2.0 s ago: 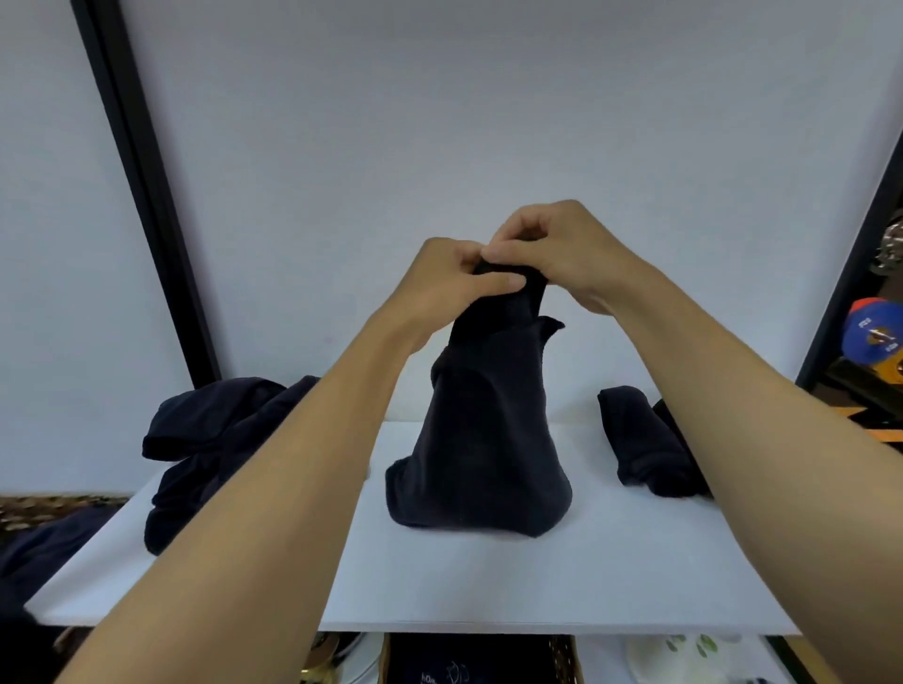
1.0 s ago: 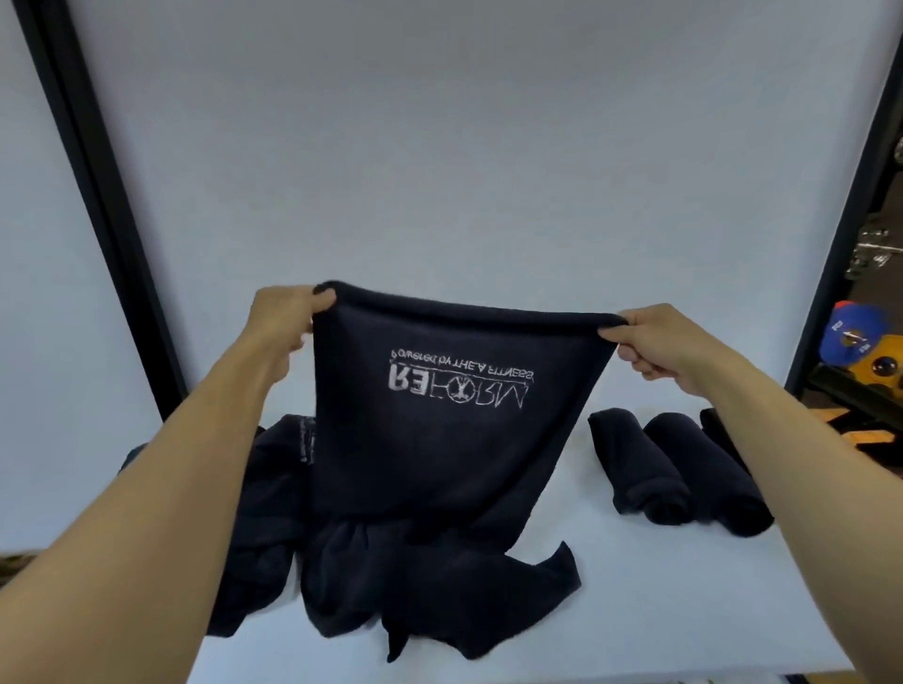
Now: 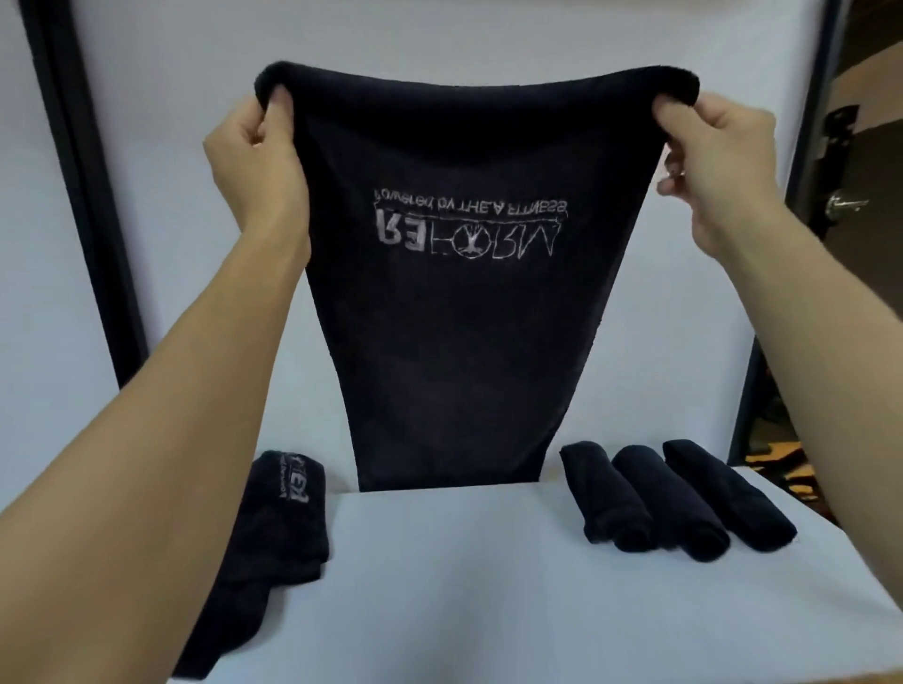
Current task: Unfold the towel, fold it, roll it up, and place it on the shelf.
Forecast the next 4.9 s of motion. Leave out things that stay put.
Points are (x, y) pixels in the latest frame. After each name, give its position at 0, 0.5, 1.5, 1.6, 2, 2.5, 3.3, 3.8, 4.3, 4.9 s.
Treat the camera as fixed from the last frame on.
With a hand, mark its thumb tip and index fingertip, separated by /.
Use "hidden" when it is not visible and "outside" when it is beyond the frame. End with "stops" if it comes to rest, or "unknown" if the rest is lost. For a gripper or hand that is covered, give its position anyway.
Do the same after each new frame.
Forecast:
navy towel with white logo: (466, 296) (452, 504) (445, 559) (447, 559) (449, 491) (472, 432) (465, 359) (461, 397) (464, 348) (463, 377)
left hand: (289, 100)/(271, 147) (342, 380)/(340, 402) (344, 592)/(323, 573) (345, 604)/(326, 606) (315, 453)/(313, 462) (332, 284)/(329, 250) (308, 261)/(301, 226) (319, 280)/(320, 254) (309, 261)/(312, 221) (330, 276)/(328, 265)
right hand: (653, 101)/(655, 125) (551, 381)/(554, 390) (545, 584)/(567, 567) (549, 602)/(574, 602) (585, 445)/(582, 452) (596, 257)/(593, 227) (627, 241)/(630, 201) (614, 263)/(610, 241) (623, 238)/(626, 204) (595, 267)/(593, 255)

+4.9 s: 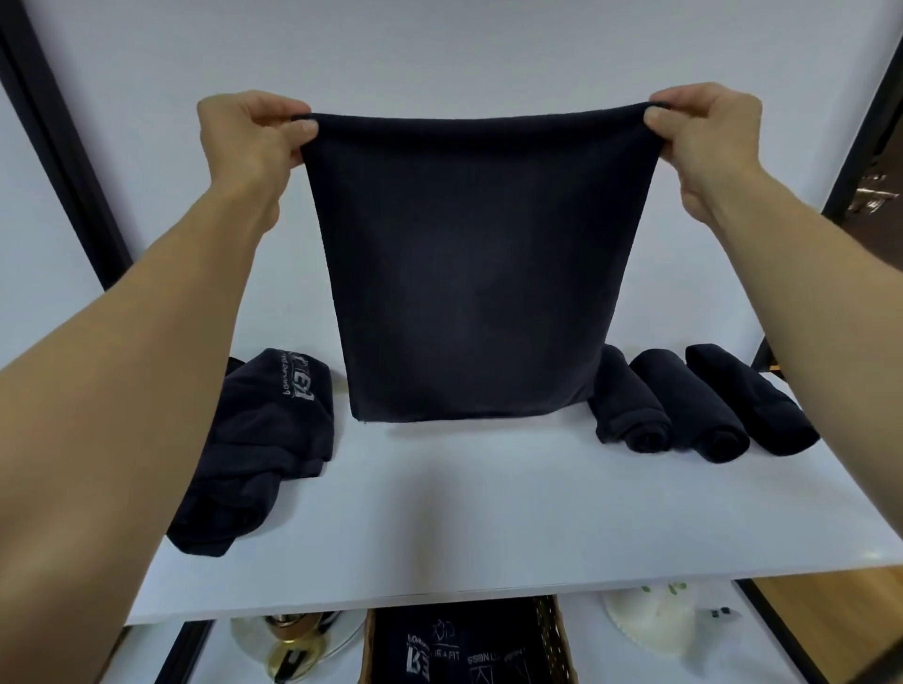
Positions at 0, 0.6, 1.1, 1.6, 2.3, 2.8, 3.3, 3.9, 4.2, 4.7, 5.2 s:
navy towel with white logo: (477, 265) (461, 473) (466, 438) (458, 440) (464, 466) (434, 468) (425, 485) (415, 490) (418, 487) (420, 482) (426, 485)
left hand: (312, 132)/(309, 117) (307, 451)/(310, 430) (346, 388)/(346, 382) (422, 458)/(404, 423) (374, 424)/(347, 398) (441, 518)/(435, 491) (389, 585)/(388, 579) (370, 522)/(378, 525) (382, 518)/(366, 522) (379, 506)/(387, 506) (384, 534)/(389, 499)
right hand: (649, 122)/(648, 105) (652, 404)/(650, 411) (589, 375)/(588, 375) (516, 424)/(515, 405) (514, 450)/(535, 434) (497, 522)/(493, 464) (481, 622)/(466, 562) (475, 526)/(464, 514) (473, 555)/(455, 525) (469, 494)/(464, 490) (463, 502)/(460, 500)

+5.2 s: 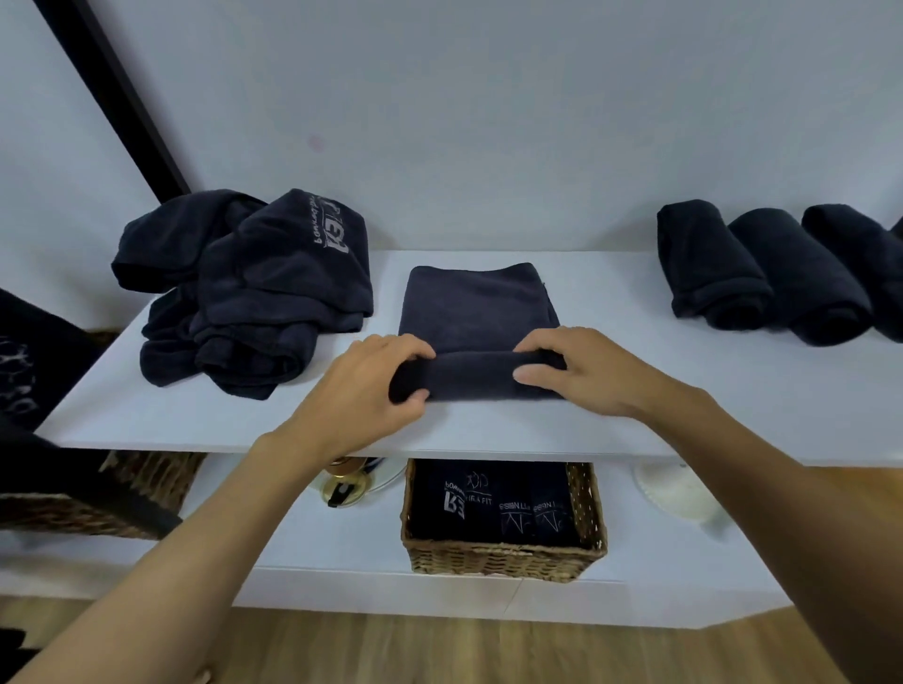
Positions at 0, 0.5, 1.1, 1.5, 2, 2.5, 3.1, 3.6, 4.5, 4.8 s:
navy towel with white logo: (477, 343) (464, 334) (451, 303) (444, 283) (508, 251) (662, 229) (638, 238) (655, 252) stops
navy towel with white logo: (282, 274) (282, 274) (282, 274) (282, 274) (282, 274) (282, 274) (282, 274) (285, 262) (399, 146) (533, 176)
left hand: (427, 392)/(432, 358) (431, 343)/(420, 336) (428, 312)/(429, 304) (439, 268)/(442, 272) (508, 228)/(476, 237) (648, 247)/(638, 237) (616, 277)/(605, 291) (315, 306)/(310, 281) outside outside
right hand: (514, 366)/(510, 365) (501, 357)/(497, 331) (482, 313)/(476, 291) (468, 292)/(471, 269) (511, 253)/(520, 263) (674, 238)/(669, 238) (643, 250)/(639, 227) (319, 329)/(321, 284) outside outside

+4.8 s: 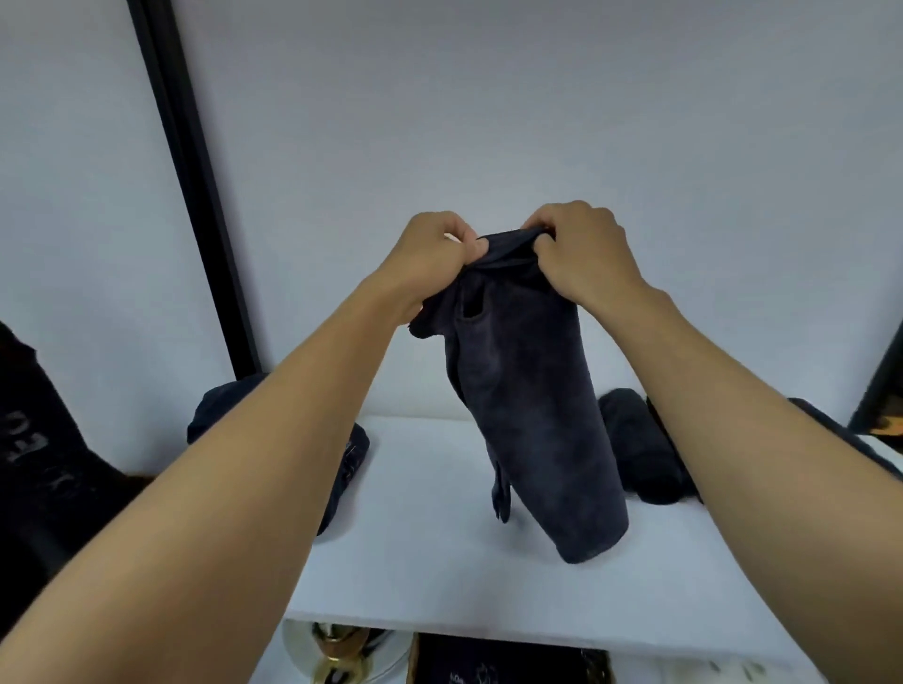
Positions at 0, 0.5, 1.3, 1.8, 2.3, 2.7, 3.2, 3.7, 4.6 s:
navy towel with white logo: (529, 381) (518, 353) (483, 400) (511, 419) (496, 396) (509, 292) (522, 167) (523, 334) (514, 490)
left hand: (483, 241)/(479, 251) (504, 253)/(493, 264) (484, 231)/(481, 240) (523, 243)/(503, 236) (407, 199)/(408, 203) (394, 25)/(410, 19) outside (378, 137)/(377, 152) (432, 485)/(405, 483)
right hand: (554, 234)/(523, 228) (629, 218)/(602, 220) (480, 263)/(480, 268) (483, 209)/(493, 221) (580, 310)/(580, 317) (656, 54)/(645, 56) outside (674, 167)/(671, 162) (594, 507)/(620, 485)

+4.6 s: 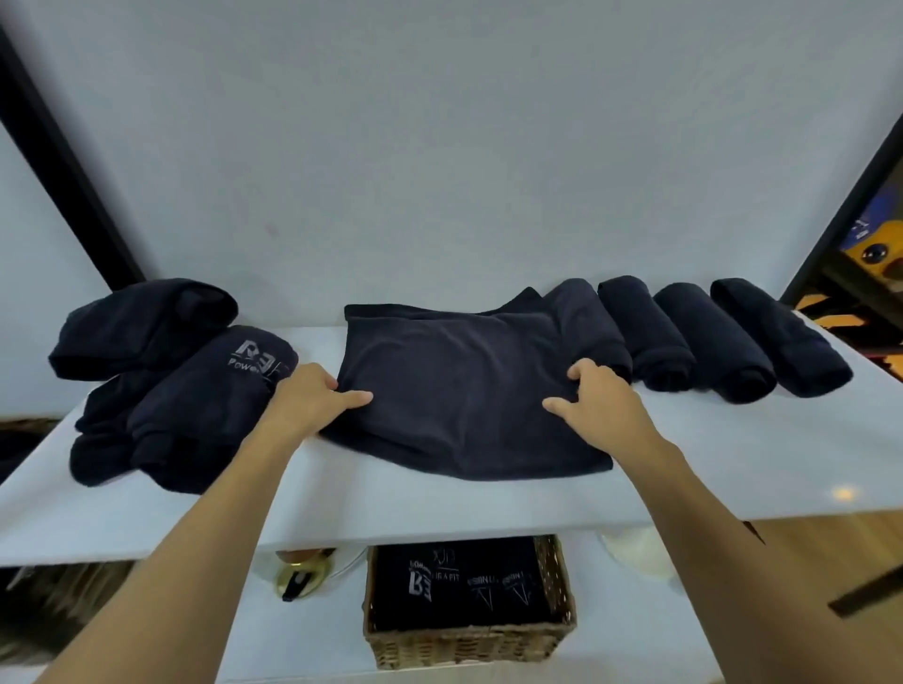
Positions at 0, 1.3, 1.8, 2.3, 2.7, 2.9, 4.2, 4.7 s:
navy towel with white logo: (463, 392) (458, 271) (464, 244) (462, 217) (431, 196) (436, 211) (424, 155) (427, 311)
left hand: (372, 396)/(341, 397) (281, 205)/(297, 197) (221, 16)/outside (240, 62)/outside (183, 19)/outside (208, 38)/outside outside (264, 269)/(258, 265)
right hand: (545, 401)/(571, 377) (647, 196)/(636, 191) (683, 7)/outside outside (636, 6)/outside outside outside (596, 261)/(594, 269)

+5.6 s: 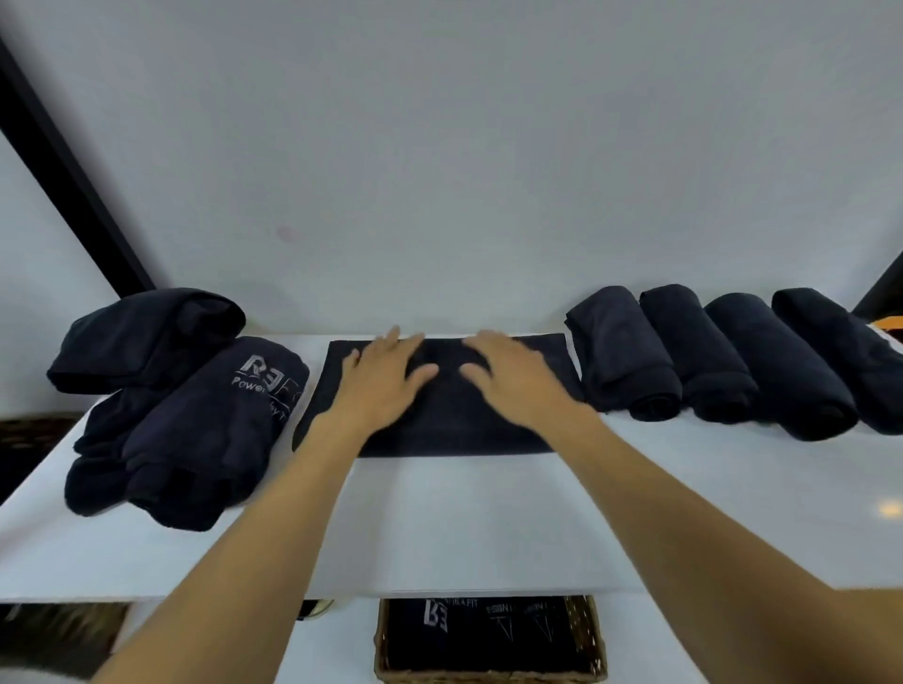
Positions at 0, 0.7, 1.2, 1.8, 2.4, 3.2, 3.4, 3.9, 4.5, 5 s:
navy towel with white logo: (449, 395) (445, 387) (433, 443) (422, 456) (409, 487) (412, 462) (412, 460) (403, 461) (404, 450) (407, 431)
left hand: (427, 364)/(416, 334) (336, 414)/(340, 409) (324, 366)/(320, 308) (429, 590)/(414, 525) (367, 545)/(373, 542) (372, 541)/(356, 525) (355, 568)/(349, 530) (340, 484)/(341, 488) (348, 468)/(358, 455) (363, 482)/(344, 436)
right hand: (468, 366)/(469, 340) (517, 425)/(511, 412) (501, 452)/(526, 433) (489, 487)/(508, 447) (429, 650)/(433, 509) (496, 527)/(480, 516) (479, 550)/(482, 515) (480, 470)/(467, 470) (467, 439)/(459, 435) (451, 413)/(449, 404)

